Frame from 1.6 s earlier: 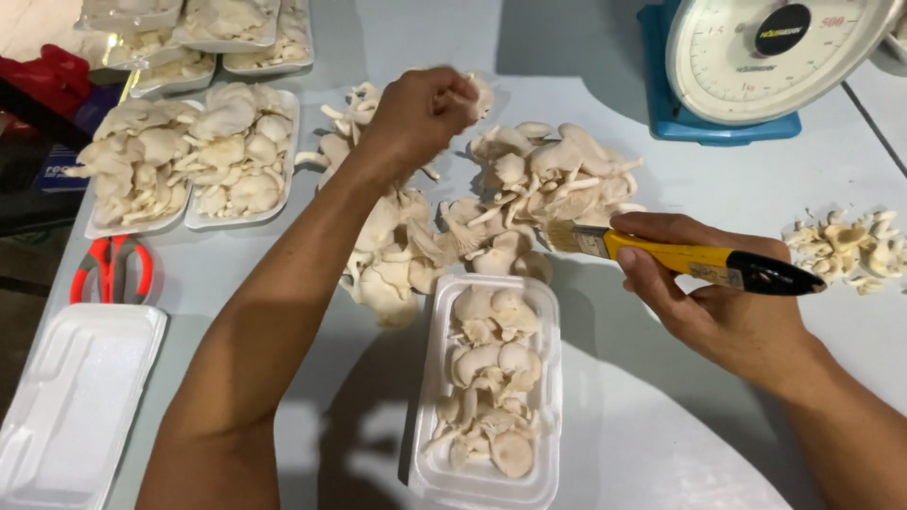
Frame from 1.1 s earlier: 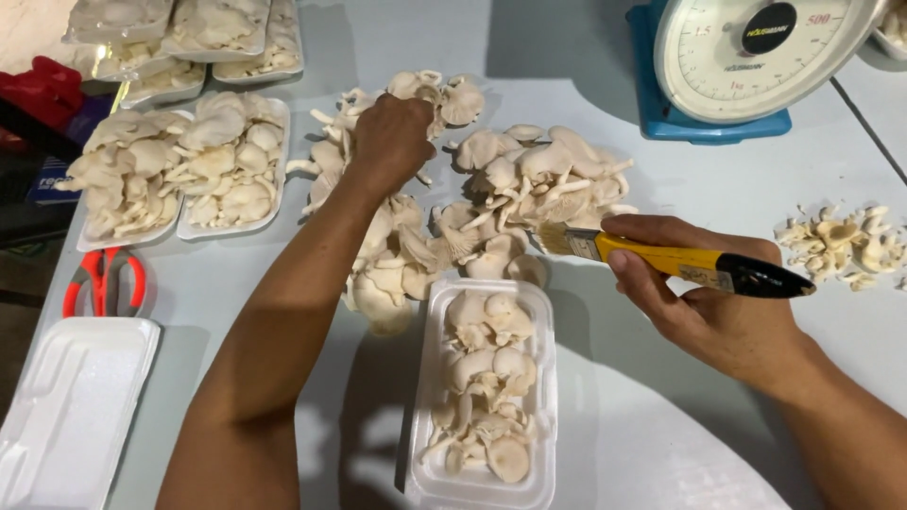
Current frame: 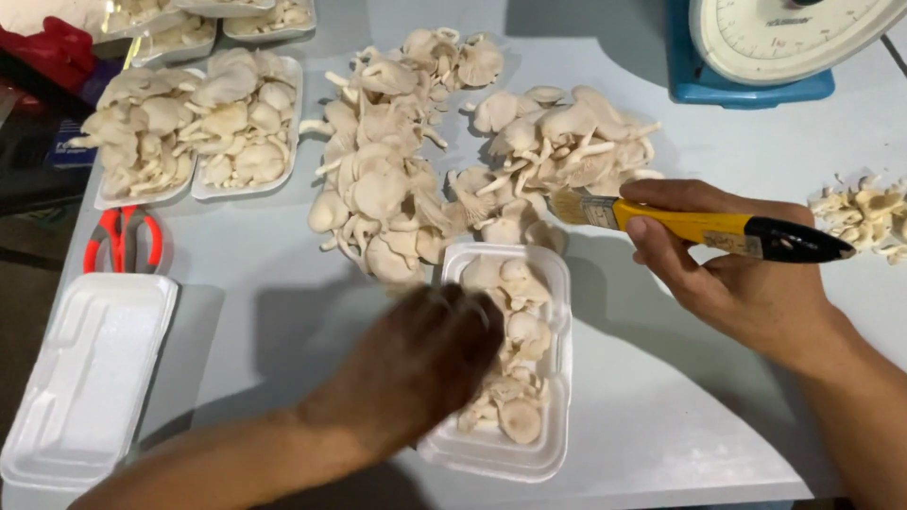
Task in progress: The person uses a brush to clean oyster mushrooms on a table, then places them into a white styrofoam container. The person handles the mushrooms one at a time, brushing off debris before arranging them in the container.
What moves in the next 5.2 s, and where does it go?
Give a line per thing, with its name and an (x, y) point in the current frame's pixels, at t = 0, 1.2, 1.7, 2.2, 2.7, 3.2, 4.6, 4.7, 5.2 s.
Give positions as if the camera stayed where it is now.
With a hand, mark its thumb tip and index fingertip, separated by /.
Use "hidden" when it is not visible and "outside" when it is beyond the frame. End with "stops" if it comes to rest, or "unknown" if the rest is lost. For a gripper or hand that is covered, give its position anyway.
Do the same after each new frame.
yellow and black paintbrush: (697, 227) (707, 229) (687, 217) (691, 233) (666, 245) (682, 221) (680, 248) (685, 245) (688, 242)
white styrofoam tray of mushrooms: (499, 360) (499, 360) (499, 360) (495, 360) (521, 350) (507, 355) stops
left hand: (484, 334)/(496, 319) (421, 115)/(450, 100) (419, 102)/(426, 114) (423, 106)/(440, 109) (428, 101)/(433, 117) (446, 116)/(462, 124) (393, 98)/(412, 51) (383, 97)/(410, 55) (421, 206)/(437, 177)
right hand: (635, 227)/(628, 195) (641, 229)/(636, 193) (641, 219)/(642, 194) (644, 233)/(630, 231) (611, 254)/(595, 223) (636, 227)/(620, 219) (621, 260)/(604, 257) (624, 257)/(609, 251) (626, 253)/(611, 247)

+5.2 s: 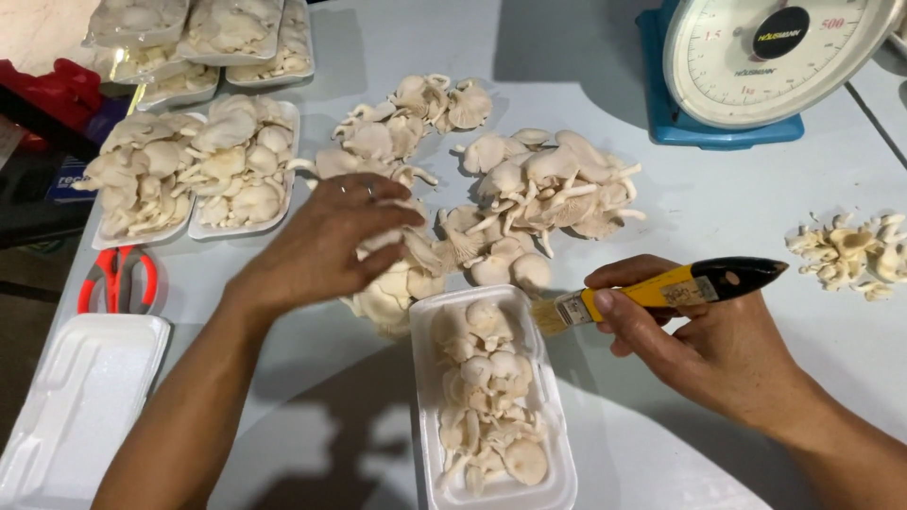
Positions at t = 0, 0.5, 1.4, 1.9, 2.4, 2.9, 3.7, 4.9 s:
oval-capped oyster mushroom: (319, 250) (319, 250) hidden hidden hidden (307, 254) (460, 464) (467, 475)
fan-shaped oyster mushroom: hidden hidden (414, 178) (423, 164) (412, 187) (412, 187) (412, 187) (436, 174)
left hand: (405, 251)/(421, 222) (365, 123)/(384, 110) (415, 180)/(411, 161) (417, 156)/(429, 162) (416, 156)/(417, 151) (304, 252)/(305, 235) (475, 479)/(500, 477) (438, 166)/(439, 172)
right hand: (601, 301)/(588, 292) (603, 303)/(592, 294) (605, 298)/(597, 289) (606, 294)/(600, 285) (604, 291)/(599, 282) (603, 280)/(597, 274) (606, 284)/(599, 276) (609, 292)/(601, 279)

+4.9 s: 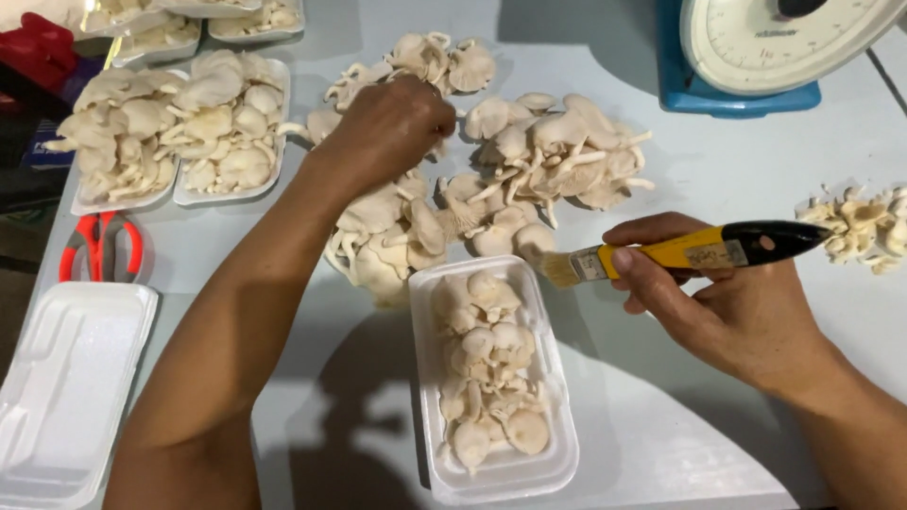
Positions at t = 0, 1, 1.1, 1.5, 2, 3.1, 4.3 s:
yellow and black paintbrush: (685, 251) (678, 252) (678, 253) (679, 253) (677, 252) (679, 257) (687, 287)
fan-shaped oyster mushroom: (438, 142) (521, 423) (523, 426) (534, 455) stops
large pale oyster mushroom: (360, 202) (360, 202) (360, 202) (348, 210) (334, 219) hidden hidden
left hand: (440, 134)/(441, 140) (512, 405)/(527, 408) (509, 416)/(536, 405) (416, 246)/(411, 166) (350, 242)/(366, 218) (420, 146)/(425, 148) (408, 71)/(419, 63)
right hand: (619, 262)/(609, 250) (608, 259)/(601, 251) (609, 263)/(600, 251) (615, 263)/(605, 250) (614, 262)/(605, 252) (617, 266)/(607, 254) (627, 285)/(617, 259)

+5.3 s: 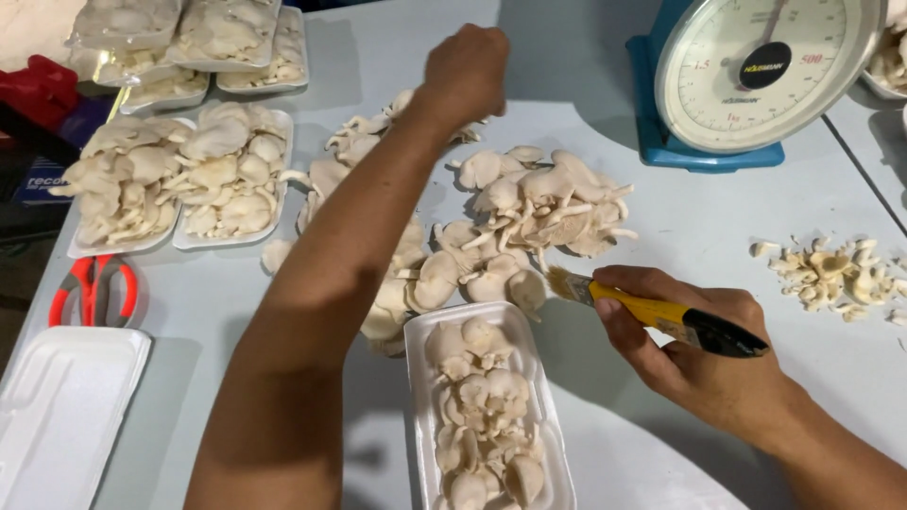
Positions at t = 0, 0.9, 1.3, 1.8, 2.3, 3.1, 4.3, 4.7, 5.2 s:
yellow and black paintbrush: (658, 313) (662, 315) (663, 314) (666, 311) (667, 311) (667, 309) (781, 213) (764, 223) (767, 224)
left hand: (497, 115)/(493, 72) (511, 181)/(531, 167) (490, 176)/(533, 175) (488, 195)/(516, 189) (516, 175)/(525, 184) (490, 305)/(491, 310) (473, 277)/(472, 291) (477, 342)/(457, 339) (507, 326)/(498, 316)
right hand: (608, 308)/(600, 280) (612, 311)/(605, 281) (613, 310)/(605, 278) (616, 307)/(609, 274) (613, 307)/(607, 275) (602, 306)/(597, 278) (732, 193)/(725, 188) (705, 202)/(706, 201) (705, 204)/(707, 201)

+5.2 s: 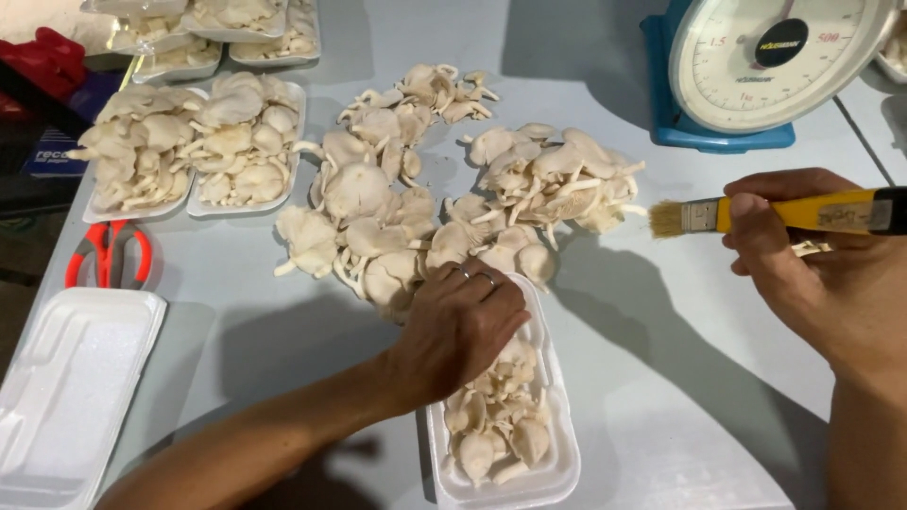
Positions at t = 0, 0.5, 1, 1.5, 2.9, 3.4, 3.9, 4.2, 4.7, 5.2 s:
yellow and black paintbrush: (796, 214) (814, 217) (814, 235) (799, 231) (791, 228) (796, 225) (797, 229) (799, 231) (793, 235) (787, 228)
left hand: (523, 313)/(514, 303) (483, 104)/(489, 133) (457, 73)/(475, 67) (491, 156)/(498, 181) (509, 86)/(542, 94) (537, 351)/(530, 338) (533, 302)/(534, 320) (458, 102)/(481, 105) (454, 111)/(467, 115) (477, 300)/(436, 338)
right hand: (734, 193)/(733, 190) (747, 197)/(739, 201) (741, 218)/(724, 222) (732, 214)/(722, 216) (724, 215)/(711, 219) (724, 210)/(713, 213) (725, 209)/(716, 214) (729, 215)/(717, 219) (728, 223)/(717, 225) (726, 206)/(718, 214)

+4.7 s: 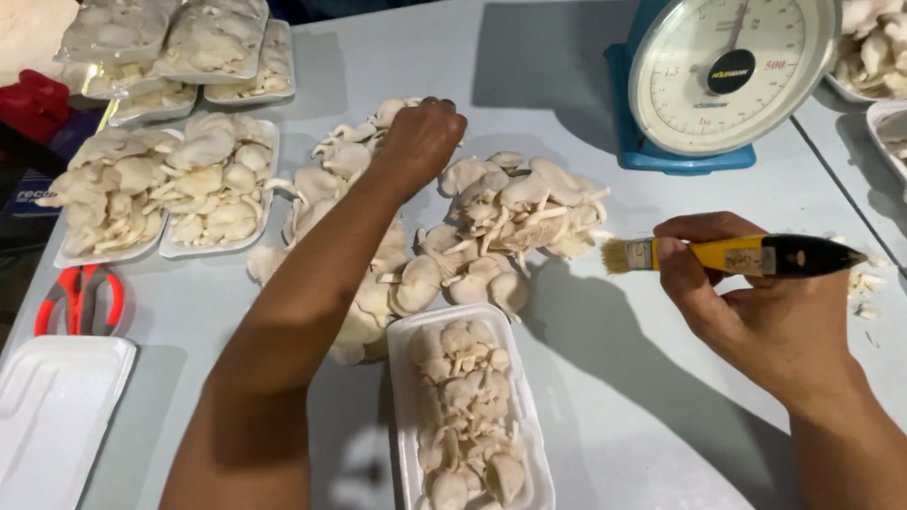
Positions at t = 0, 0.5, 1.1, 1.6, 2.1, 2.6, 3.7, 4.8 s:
left hand: (423, 139)/(436, 143) (438, 329)/(397, 370) (420, 389)/(419, 360) (415, 104)/(444, 109) (419, 108)/(437, 107) (431, 278)/(417, 307) (420, 360)/(420, 370) (480, 132)/(494, 128)
right hand: (670, 247)/(663, 247) (666, 230)/(663, 237) (667, 233)/(662, 239) (675, 243)/(663, 237) (668, 244)/(661, 241) (665, 224)/(661, 233) (665, 225)/(664, 231) (671, 239)/(664, 234)

